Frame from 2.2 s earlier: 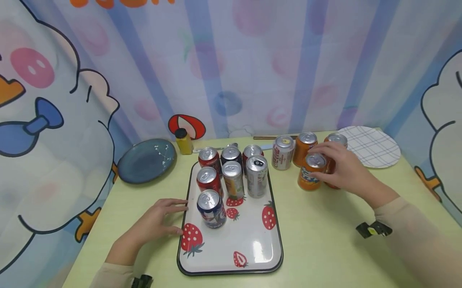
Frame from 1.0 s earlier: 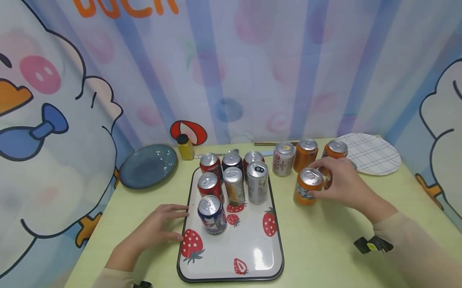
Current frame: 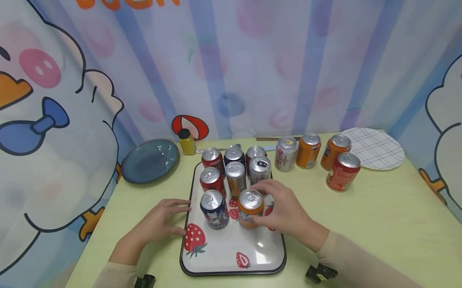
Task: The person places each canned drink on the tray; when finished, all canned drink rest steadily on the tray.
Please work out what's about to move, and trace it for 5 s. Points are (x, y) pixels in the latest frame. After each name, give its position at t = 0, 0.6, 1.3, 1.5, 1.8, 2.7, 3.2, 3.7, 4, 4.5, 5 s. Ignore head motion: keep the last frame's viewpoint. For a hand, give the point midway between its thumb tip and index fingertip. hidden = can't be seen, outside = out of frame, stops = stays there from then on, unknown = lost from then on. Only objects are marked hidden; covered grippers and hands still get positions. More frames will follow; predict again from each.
orange Fanta can: (250, 208) (242, 207) stops
red soda can: (344, 171) (344, 171) (344, 171) (344, 171) (344, 171) (340, 179) (300, 196) (273, 201) (267, 202) stops
right hand: (248, 199) (239, 198) (300, 177) (321, 169) (338, 164) (332, 171) (296, 187) (268, 193) (261, 194) (259, 194) (294, 175)

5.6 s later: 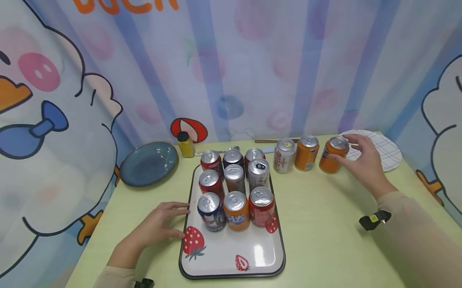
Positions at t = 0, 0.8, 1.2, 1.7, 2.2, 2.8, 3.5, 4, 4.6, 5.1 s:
orange soda can: (334, 154) (334, 162) (326, 179) (291, 212) (244, 233) (208, 242) (203, 246) stops
right hand: (328, 147) (330, 154) (321, 171) (288, 200) (242, 224) (209, 233) (209, 235) (263, 206) (310, 154) (304, 145)

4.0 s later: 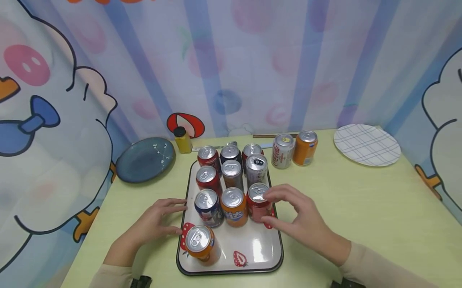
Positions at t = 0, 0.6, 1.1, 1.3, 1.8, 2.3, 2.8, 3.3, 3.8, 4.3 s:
orange soda can: (305, 148) (305, 148) (305, 149) (305, 148) (307, 158) (304, 188) (276, 223) (238, 240) stops
right hand: (261, 203) (309, 149) (302, 141) (301, 140) (304, 149) (302, 177) (275, 211) (239, 229) (235, 230) (257, 223)

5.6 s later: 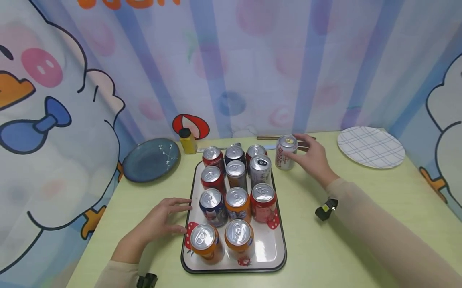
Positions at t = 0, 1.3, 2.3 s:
silver Diet Coke can: (286, 152) (296, 210) (265, 234)
right hand: (283, 144) (292, 200) (262, 223)

